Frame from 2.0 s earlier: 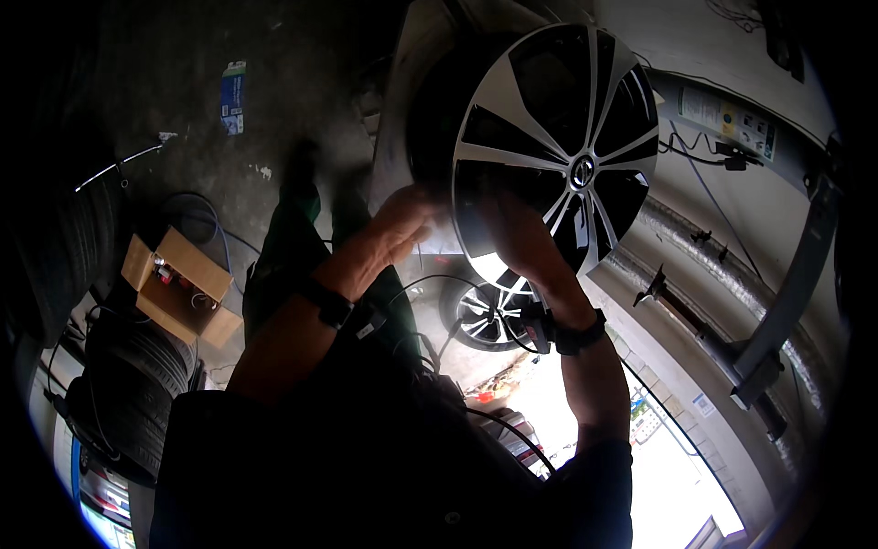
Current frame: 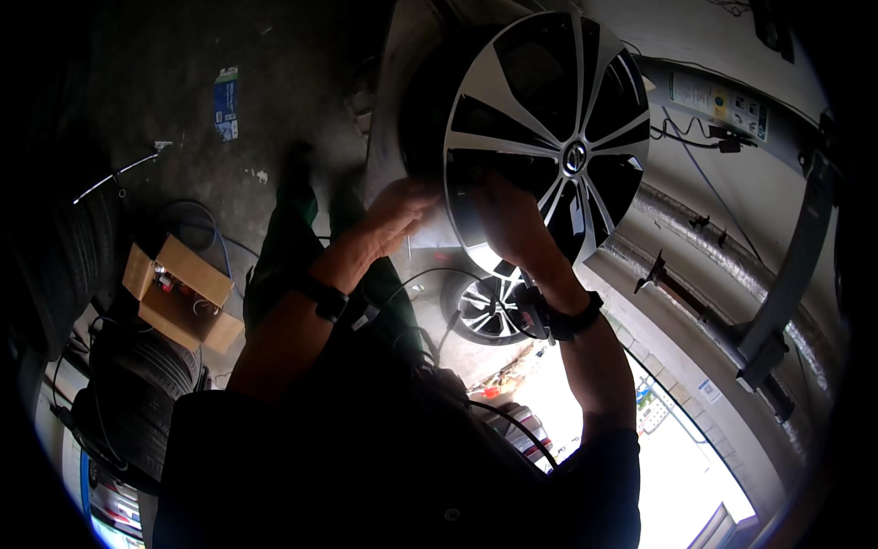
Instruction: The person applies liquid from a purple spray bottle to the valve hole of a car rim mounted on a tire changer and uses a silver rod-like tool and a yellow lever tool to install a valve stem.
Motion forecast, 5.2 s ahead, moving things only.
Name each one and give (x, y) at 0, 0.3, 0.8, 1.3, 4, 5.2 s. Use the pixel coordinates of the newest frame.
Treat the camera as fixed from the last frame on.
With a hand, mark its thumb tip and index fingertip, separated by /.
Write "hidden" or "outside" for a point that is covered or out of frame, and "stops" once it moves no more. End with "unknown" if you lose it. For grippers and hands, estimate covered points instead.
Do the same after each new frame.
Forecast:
silver rod-like valve puller tool: hidden (409, 246) (382, 239) (360, 234) (365, 143) (575, 153)
left hand: (440, 188)/(443, 194) (438, 192)/(444, 189) (424, 192)/(426, 193) (422, 192)/(420, 193) (361, 152)/(366, 149) (521, 167)/(501, 176)
right hand: (475, 189)/(478, 182) (470, 193)/(472, 182) (482, 198)/(484, 185) (440, 254)/(435, 243) (431, 178)/(437, 168) (443, 176)/(449, 171)

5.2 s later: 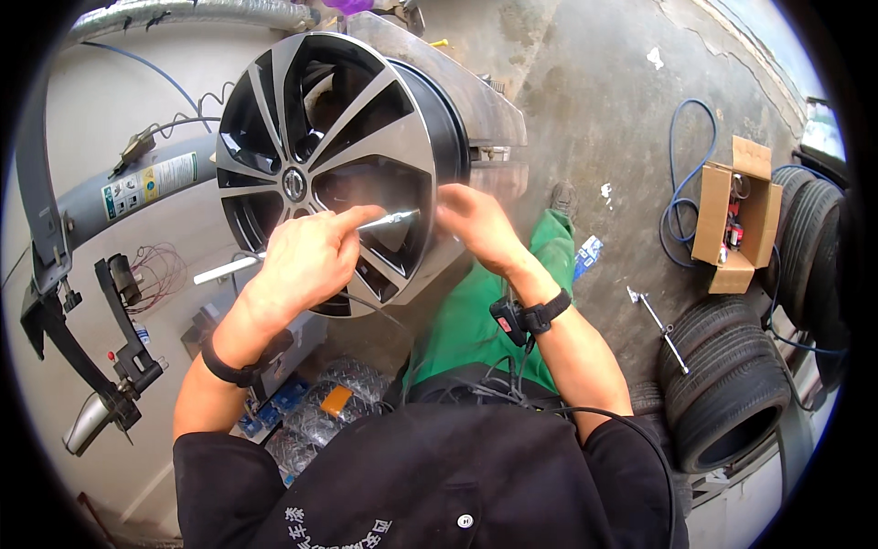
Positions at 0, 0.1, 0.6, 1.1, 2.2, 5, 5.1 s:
silver rod-like valve puller tool: (299, 246) (297, 246) (294, 239) (297, 242) (316, 201) (328, 200) (330, 199)
left hand: (350, 230)/(373, 212) (358, 233)/(370, 214) (371, 225)/(378, 212) (392, 228)/(384, 215) (401, 225)/(385, 222) (410, 224)/(397, 225) (410, 224)/(397, 224)
right hand: (431, 209)/(425, 197) (431, 214)/(425, 201) (435, 209)/(434, 195) (437, 209)/(436, 197) (434, 204)/(431, 195) (452, 203)/(440, 204) (453, 202)/(441, 207)

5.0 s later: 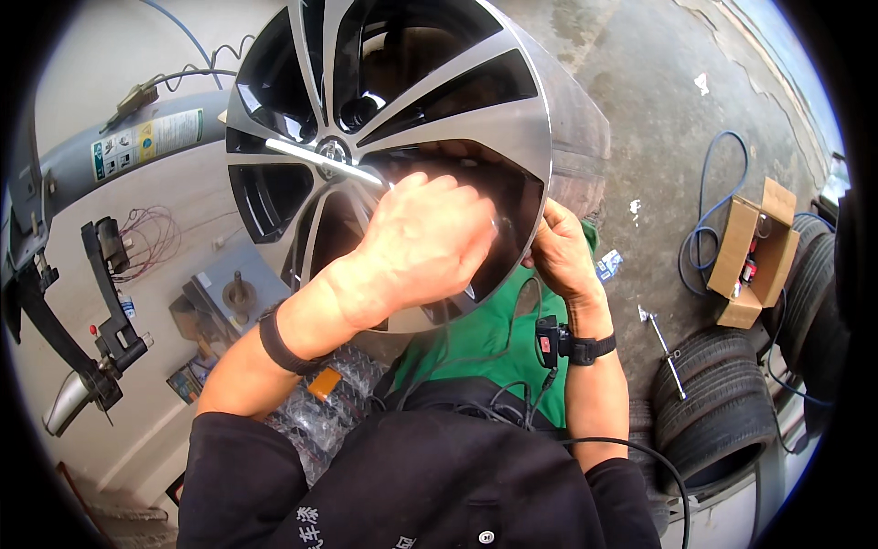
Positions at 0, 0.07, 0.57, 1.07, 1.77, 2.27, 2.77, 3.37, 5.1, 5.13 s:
silver rod-like valve puller tool: (381, 184) (384, 182) (397, 189) (409, 185) hidden hidden (410, 171) (410, 176) (395, 195) (395, 195)
left hand: (486, 230)/(471, 229) (484, 229)/(471, 228) (474, 226)/(462, 229) (449, 225)/(458, 215) (413, 242)/(430, 222) (430, 238)/(443, 219) (432, 234)/(445, 224) (438, 227)/(454, 211) (430, 228)/(450, 222) (430, 228)/(450, 222)
right hand: (529, 208)/(510, 206) (529, 207)/(510, 209) (517, 211)/(506, 202) (503, 218)/(495, 208) (516, 210)/(495, 216) (516, 206)/(503, 225) (508, 206)/(491, 232) (524, 214)/(501, 220) (496, 222)/(494, 224) (494, 220)/(492, 224)

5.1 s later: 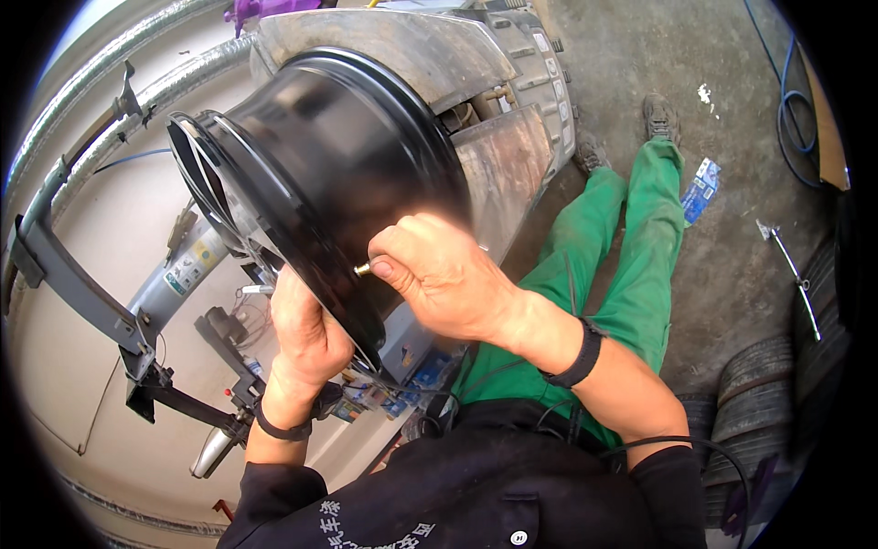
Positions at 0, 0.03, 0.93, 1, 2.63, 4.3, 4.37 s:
silver rod-like valve puller tool: (266, 290) (267, 290) (283, 283) (278, 287) (287, 343) (449, 296) (453, 302)
black rubber valve stem: (366, 268) (364, 269) hidden hidden (327, 301) hidden hidden
left hand: (332, 289)/(346, 277) (332, 289)/(346, 277) (334, 291)/(323, 277) (331, 289)/(323, 274) (267, 369)/(259, 371) (541, 385)/(571, 382) (550, 384)/(579, 381)
right hand: (375, 265)/(388, 260) (374, 263)/(388, 260) (372, 242)/(388, 241) (378, 240)/(394, 243) (305, 331)/(319, 315) (422, 341)/(462, 358) (416, 343)/(456, 362)

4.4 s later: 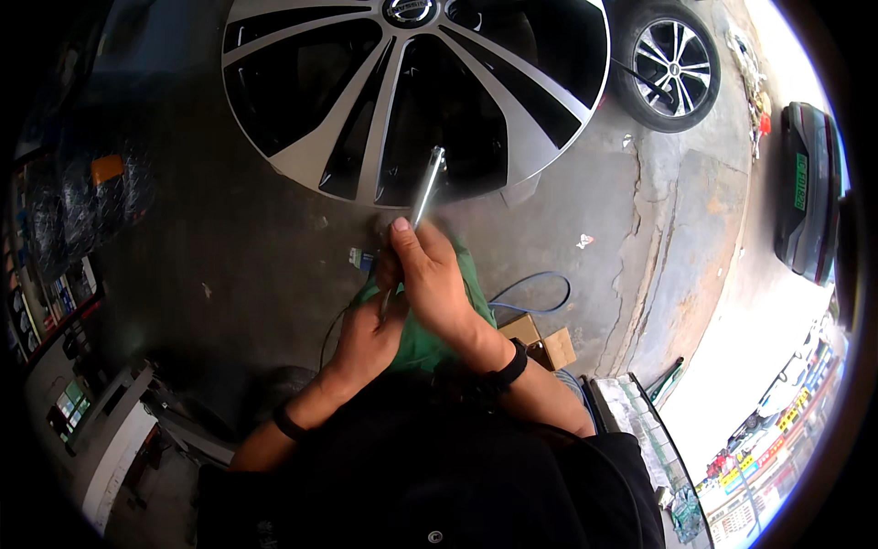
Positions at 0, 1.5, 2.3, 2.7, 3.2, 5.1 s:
silver rod-like valve puller tool: (416, 220) (402, 244) (425, 241) (432, 234) (431, 223) (419, 252)
left hand: (403, 298)/(401, 306) (415, 285)/(409, 323) (446, 286)/(437, 323) (455, 305)/(454, 277) (469, 307)/(453, 272) (432, 310)/(434, 339)
right hand: (398, 220)/(390, 247) (439, 164)/(431, 154) (453, 178)/(444, 168) (434, 276)/(423, 283) (438, 274)/(431, 281) (433, 234)/(413, 239)

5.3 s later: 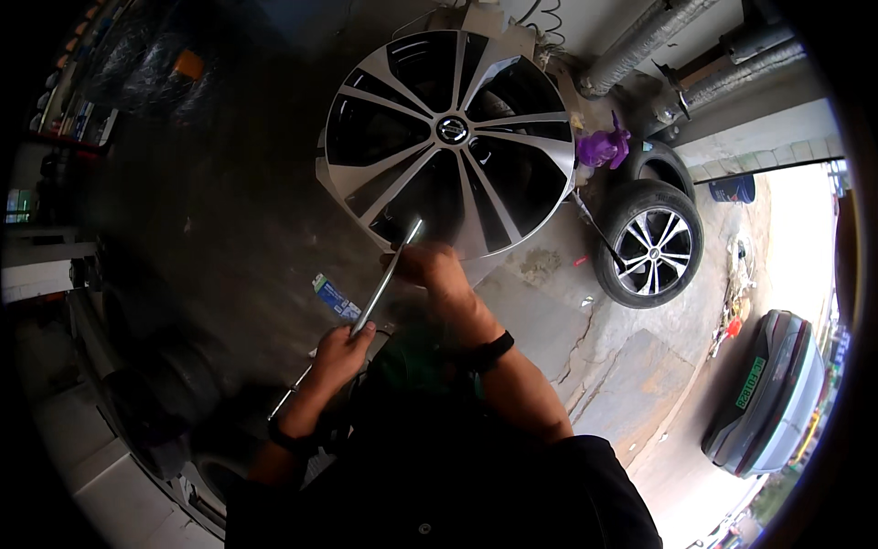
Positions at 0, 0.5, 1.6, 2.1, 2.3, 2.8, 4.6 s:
silver rod-like valve puller tool: (384, 281) (385, 275) (335, 282) (375, 284) (382, 279) (384, 279) (388, 287)
yellow lever tool: hidden hidden (505, 171) (597, 240) (522, 289) (452, 268) (447, 271)
left hand: (371, 325)/(361, 348) (373, 315)/(357, 337) (338, 353)/(334, 378) (365, 332)/(360, 356) (373, 323)/(362, 348) (372, 319)/(362, 351) (376, 332)/(370, 346)
right hand: (406, 253)/(392, 254) (420, 222)/(404, 224) (509, 218)/(510, 221) (588, 293)/(579, 296) (560, 332)/(556, 335) (504, 298)/(503, 296) (501, 299)/(504, 299)

